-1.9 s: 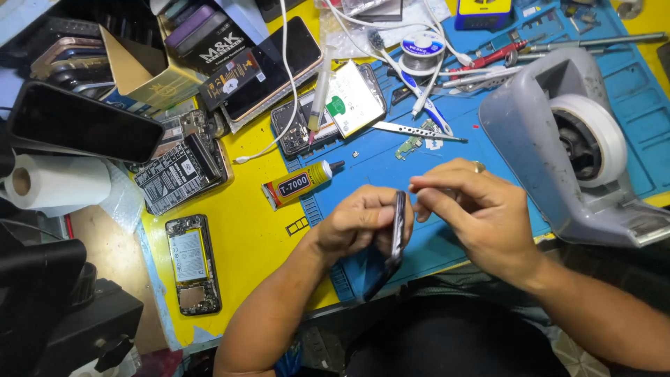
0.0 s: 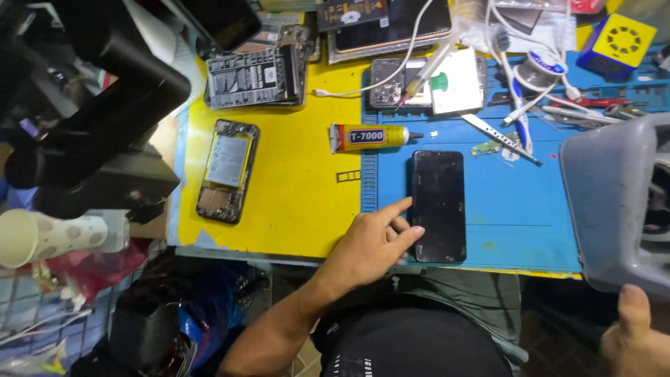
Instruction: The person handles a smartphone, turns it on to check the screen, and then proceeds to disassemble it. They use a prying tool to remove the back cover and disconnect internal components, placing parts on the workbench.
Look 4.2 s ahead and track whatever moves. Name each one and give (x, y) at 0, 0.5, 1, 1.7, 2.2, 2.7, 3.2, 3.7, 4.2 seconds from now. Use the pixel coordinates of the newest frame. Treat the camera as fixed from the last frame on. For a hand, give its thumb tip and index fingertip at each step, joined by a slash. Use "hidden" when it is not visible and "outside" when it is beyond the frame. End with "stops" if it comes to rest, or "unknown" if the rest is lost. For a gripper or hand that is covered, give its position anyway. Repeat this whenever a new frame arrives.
gray tape dispenser: (623, 204) (539, 251) (376, 343) outside (48, 310) (78, 249) (206, 124) stops
left hand: (420, 233)/(412, 200) (387, 240)/(393, 232) outside/(304, 285) (146, 342)/(84, 370) (132, 269)/(75, 296) (136, 227)/(73, 247) (266, 278)/(258, 276) (427, 264)/(425, 233) (405, 223)/(405, 238)
right hand: (636, 293)/(633, 326) (386, 200)/(407, 197) (469, 315)/(445, 283) (368, 369)/(346, 334) (441, 326)/(412, 305) (407, 343)/(392, 319) (488, 258)/(479, 240) (487, 234)/(484, 199) (462, 226)/(479, 175)

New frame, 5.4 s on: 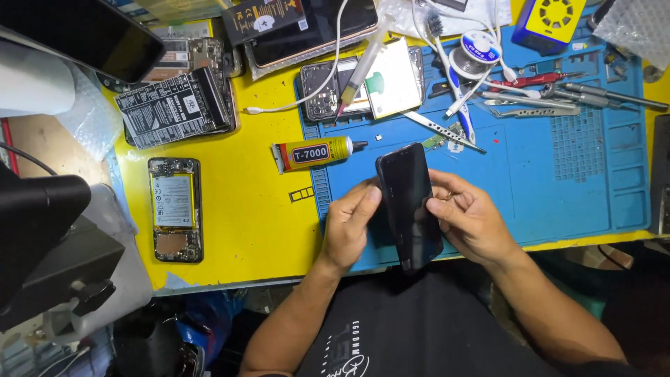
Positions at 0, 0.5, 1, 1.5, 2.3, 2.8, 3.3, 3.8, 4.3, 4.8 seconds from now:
black smartphone: (409, 206) (417, 211) (424, 236) (414, 221) (426, 230) (412, 249) (451, 193) (448, 214) (448, 215) (438, 219)
left hand: (378, 191)/(399, 187) (384, 212)/(388, 179) (407, 245)/(412, 228) (400, 237)/(398, 215) (391, 248)/(384, 217) (364, 218)/(362, 184) (303, 195)/(303, 192) (391, 196)/(397, 184) (396, 198)/(400, 186) (393, 200)/(392, 182)
right hand: (432, 204)/(423, 172) (439, 211)/(432, 178) (429, 204)/(428, 193) (446, 227)/(447, 196) (476, 244)/(483, 214) (433, 227)/(379, 238) (488, 177)/(422, 184) (483, 190)/(420, 203) (485, 197)/(416, 201) (478, 203)/(410, 204)

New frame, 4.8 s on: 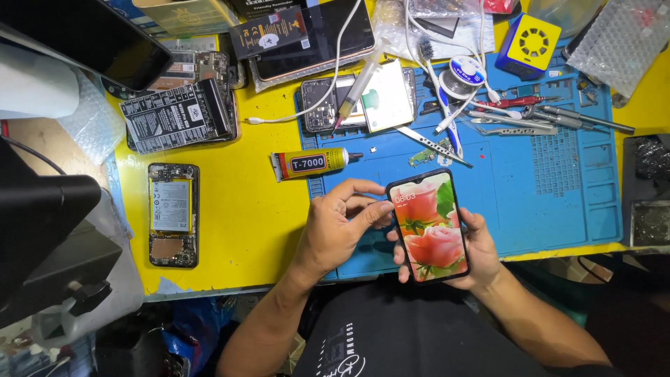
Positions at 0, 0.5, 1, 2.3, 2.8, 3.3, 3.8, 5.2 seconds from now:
black smartphone: (428, 227) (428, 230) (398, 201) (394, 193) (408, 179) (412, 195) (409, 193) (414, 196)
left hand: (386, 207)/(386, 191) (382, 207)/(387, 188) (365, 176)/(368, 159) (360, 187)/(363, 163) (372, 197)/(378, 167) (381, 204)/(390, 187) (364, 204)/(382, 179) (382, 212)/(390, 183)
right hand: (465, 212)/(402, 212) (458, 205)/(398, 219) (430, 202)/(389, 191) (422, 203)/(390, 189) (426, 222)/(418, 175) (433, 243)/(424, 185) (416, 252)/(417, 183) (399, 252)/(419, 184)

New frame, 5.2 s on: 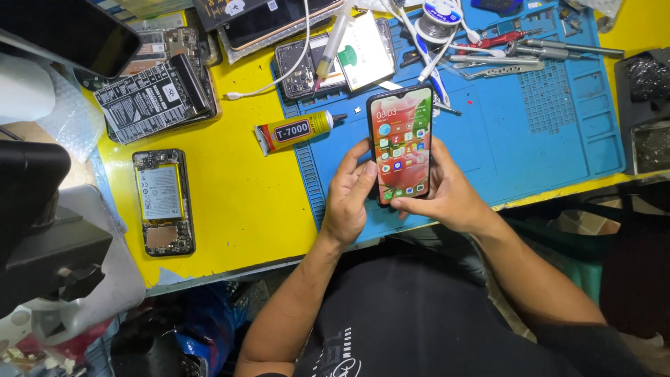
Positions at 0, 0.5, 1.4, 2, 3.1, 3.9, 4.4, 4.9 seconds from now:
black smartphone: (402, 146) (400, 146) (402, 145) (388, 140) outside outside hidden hidden
left hand: (370, 166)/(376, 137) (367, 165)/(374, 138) (369, 164)/(374, 139) (348, 156)/(347, 135) (383, 171)/(388, 149) (375, 148)/(379, 134) (377, 156)/(384, 139) (355, 194)/(363, 183)
right hand: (393, 206)/(405, 132) (400, 208)/(404, 133) (407, 200)/(406, 137) (410, 193)/(402, 139) outside outside unknown

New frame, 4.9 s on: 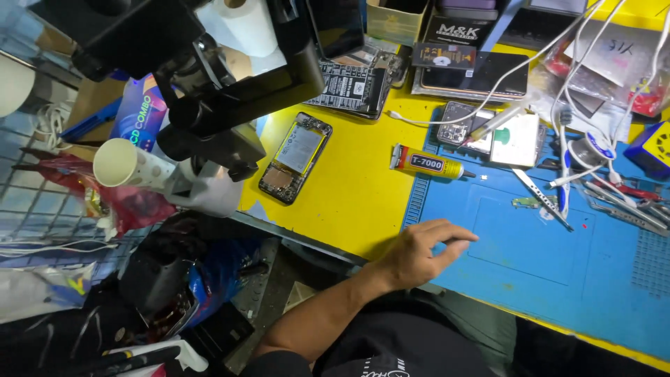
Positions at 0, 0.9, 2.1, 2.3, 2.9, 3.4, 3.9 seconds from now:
T-7000 glue tube: (429, 163) (439, 168) (636, 155) (638, 154) (639, 153) outside outside
flux syringe with pink tip: (495, 121) (495, 121) (541, 116) (621, 123) outside outside outside
silver phone battery with green sticker: (515, 139) (515, 139) (515, 139) (515, 139) (515, 139) (508, 148) (491, 183)
left hand: (465, 240)/(477, 236) (436, 180)/(448, 156) (515, 136)/(511, 121) (582, 152)/(574, 135) (520, 168)/(535, 124) (513, 182)/(549, 98) (524, 152)/(529, 148)

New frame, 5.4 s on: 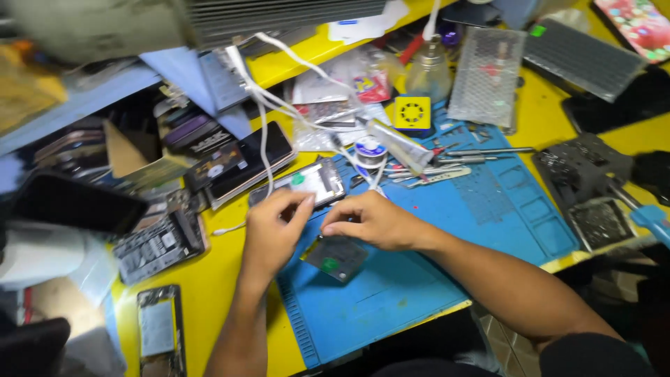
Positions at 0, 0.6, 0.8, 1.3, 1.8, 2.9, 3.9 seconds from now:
silver phone battery with green sticker: (335, 257) (344, 280) (343, 275) (341, 272) (349, 288) (366, 273) (323, 245)
white pouch with blue logo: hidden (331, 105) (331, 102) (348, 111) (363, 151) stops
left hand: (313, 195)/(315, 195) (346, 127)/(350, 135) (346, 127)/(346, 135) (327, 119)/(331, 114) (337, 202)/(348, 193) (304, 228)/(308, 217) (314, 243)/(316, 227)
right hand: (325, 231)/(321, 229) (327, 259)/(322, 258) (327, 256)/(322, 256) (326, 250)/(322, 250) (327, 271)/(324, 272) (351, 244)/(351, 247) (325, 224)/(322, 223)

